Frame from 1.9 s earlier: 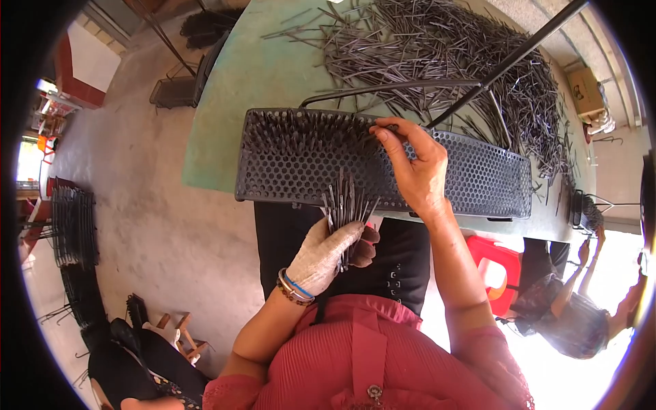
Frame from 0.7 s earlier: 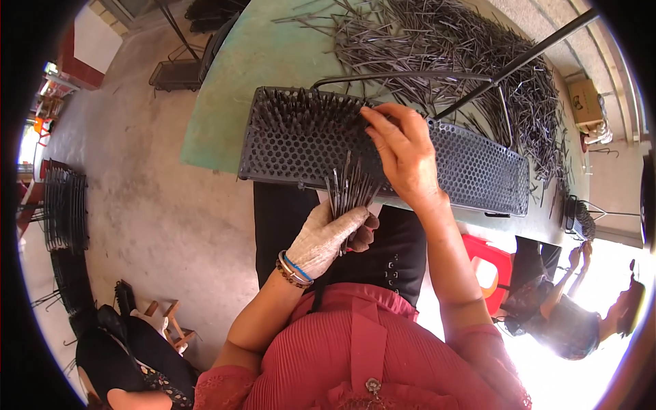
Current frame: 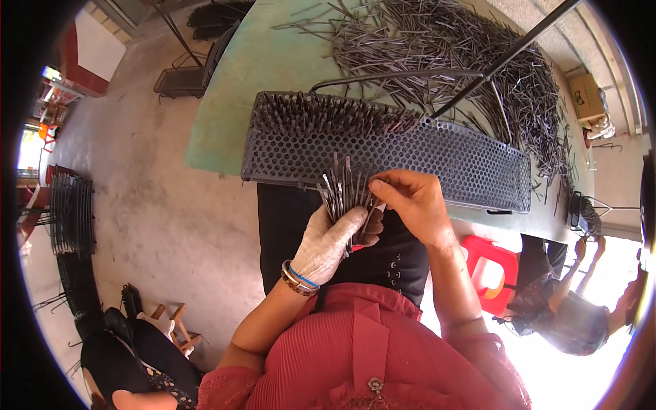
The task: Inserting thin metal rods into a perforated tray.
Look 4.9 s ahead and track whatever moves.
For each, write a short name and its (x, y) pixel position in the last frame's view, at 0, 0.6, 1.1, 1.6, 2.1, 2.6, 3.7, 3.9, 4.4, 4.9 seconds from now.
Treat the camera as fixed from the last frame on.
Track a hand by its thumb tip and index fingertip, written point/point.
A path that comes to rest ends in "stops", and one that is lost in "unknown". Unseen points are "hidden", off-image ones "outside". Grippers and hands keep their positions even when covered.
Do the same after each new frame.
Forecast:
bundle of thin metal rods: (345, 195) (350, 193) (350, 193) (348, 196) (350, 194) (348, 196) (328, 198) (327, 199) (326, 196) (322, 193)
left hand: (360, 208)/(369, 202) (361, 204)/(369, 200) (359, 203)/(368, 202) (359, 206)/(365, 205) (361, 205)/(369, 206) (360, 210)/(370, 208) (344, 210)/(354, 210) (342, 209)/(353, 208) (340, 206)/(348, 207) (339, 204)/(348, 199)
right hand: (373, 187)/(372, 184) (406, 116)/(406, 106) (391, 133)/(395, 121) (387, 140)/(392, 132) (387, 132)/(391, 121) (380, 152)/(383, 136) (338, 103)/(339, 97) (330, 110)/(332, 104) (326, 129)/(326, 115) (349, 151)/(350, 140)

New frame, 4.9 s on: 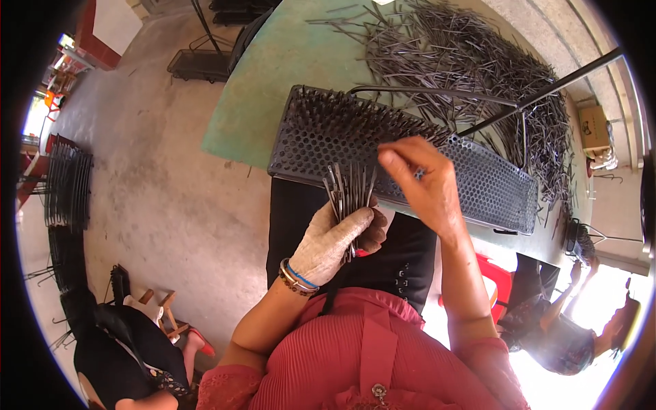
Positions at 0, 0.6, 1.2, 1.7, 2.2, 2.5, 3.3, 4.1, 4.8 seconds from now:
bundle of thin metal rods: (350, 198) (355, 197) (354, 200) (352, 200) (353, 203) (353, 203) (349, 201) (371, 207) (362, 203)
left hand: (367, 210)/(373, 206) (372, 206)/(380, 204) (368, 211)/(375, 203) (366, 210)/(373, 205) (369, 214)/(375, 209) (370, 215)/(376, 208) (364, 211)/(371, 207) (388, 220)/(391, 216) (371, 215)/(376, 212)
right hand: (383, 159)/(384, 148) (408, 129)/(402, 120) (390, 125)/(391, 111) (378, 132)/(379, 116) (371, 142)/(370, 128) (371, 144)/(368, 125) (373, 136)/(362, 112) (403, 174)/(396, 169) (415, 131)/(419, 120)

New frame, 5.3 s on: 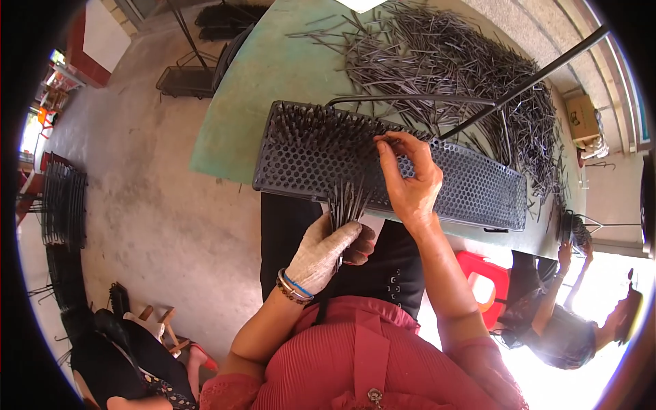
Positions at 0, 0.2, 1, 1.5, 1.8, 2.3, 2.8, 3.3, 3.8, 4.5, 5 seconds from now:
bundle of thin metal rods: (344, 212) (346, 213) (345, 215) (343, 216) (332, 211) (278, 207) (280, 205) (281, 204) (280, 203) (283, 201) (286, 203)
left hand: (354, 224)/(363, 221) (354, 224)/(362, 222) (356, 224)/(362, 223) (355, 227)/(362, 222) (347, 225)/(355, 219) (291, 213)/(303, 206) unknown
right hand: (380, 148)/(388, 135) (375, 151)/(382, 134) (373, 150)/(364, 130) (381, 156)/(377, 137) (348, 191)/(351, 176) (305, 124)/(305, 118) (287, 123)/(293, 113) (284, 124)/(292, 115) (281, 140)/(275, 117) (276, 148)/(268, 129) (299, 183)/(301, 181)

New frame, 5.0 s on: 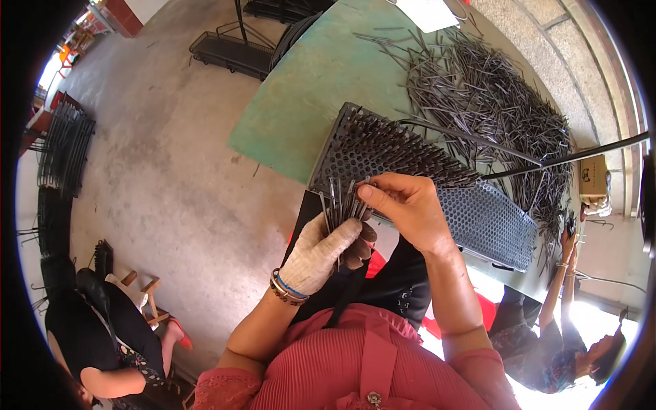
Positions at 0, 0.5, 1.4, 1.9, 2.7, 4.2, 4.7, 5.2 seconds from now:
bundle of thin metal rods: (341, 210) (340, 210) (339, 210) (339, 207) (351, 217) (343, 217) (363, 224) (369, 220)
left hand: (357, 222)/(365, 224) (351, 219)/(362, 215) (351, 222)/(359, 220) (349, 220)/(359, 217) (364, 227)/(369, 225) (351, 226)/(361, 228) (372, 241)/(379, 238) (380, 231)/(386, 230)
right hand: (362, 194)/(360, 191) (386, 142)/(388, 127) (362, 152)/(358, 133) (378, 169)/(380, 151) (403, 147)/(405, 133) (382, 165)/(383, 147) (382, 211)/(382, 198) (422, 157)/(425, 145)

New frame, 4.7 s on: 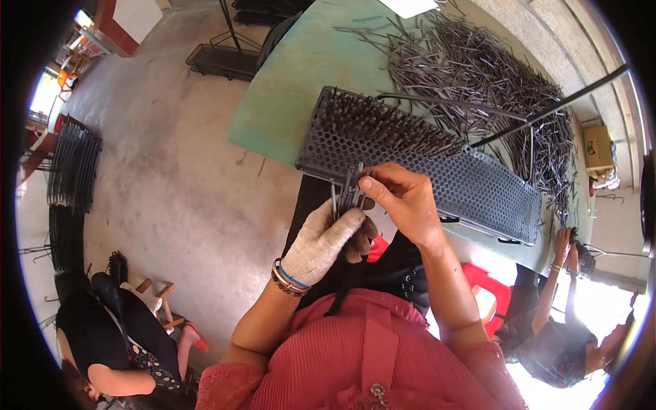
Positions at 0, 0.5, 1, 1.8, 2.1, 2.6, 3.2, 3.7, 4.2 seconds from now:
bundle of thin metal rods: (347, 197) (355, 194) (353, 195) (362, 198) (368, 206) (368, 198) stops
left hand: (357, 211)/(366, 211) (366, 204)/(375, 205) (359, 203)/(370, 204) (371, 207)/(383, 205) (381, 212)/(389, 214) (377, 208)/(387, 207) (373, 208)/(386, 207) (376, 211)/(390, 209) (371, 211)/(384, 208)
right hand: (365, 182)/(366, 171) (397, 125)/(400, 114) (380, 128)/(385, 115) (373, 176)/(369, 166) (412, 147)/(403, 143) (397, 128)/(399, 118) (383, 138)/(388, 119) (377, 144)/(379, 129) (388, 139)/(394, 124)

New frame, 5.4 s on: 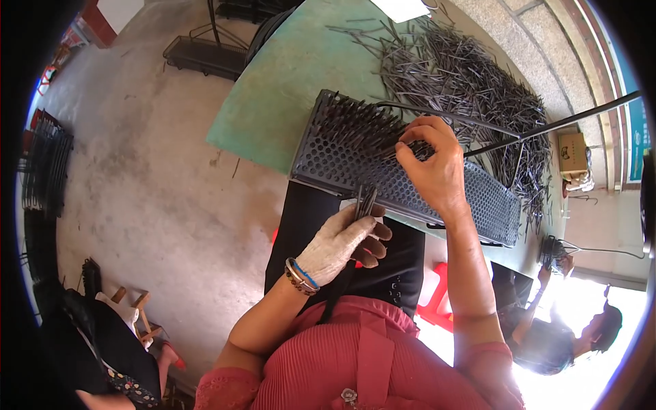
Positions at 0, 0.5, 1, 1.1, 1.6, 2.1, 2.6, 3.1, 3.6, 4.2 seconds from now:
bundle of thin metal rods: (364, 206) (361, 204) (363, 201) (364, 201) (396, 205) (378, 209) (376, 211) (377, 211) hidden hidden
left hand: (373, 217)/(382, 214) (371, 214)/(377, 214) (371, 212)/(378, 215) (372, 212)/(379, 215) (398, 219)/(401, 219) (385, 221)/(390, 223) stops
right hand: (403, 149)/(406, 145) (400, 152)/(406, 145) (395, 153)/(396, 144) (400, 163)/(405, 148) (405, 192)/(396, 190) (424, 148)/(422, 136) (415, 155)/(419, 142) (420, 152)/(426, 143) (414, 157)/(421, 146) (392, 158)/(399, 145)

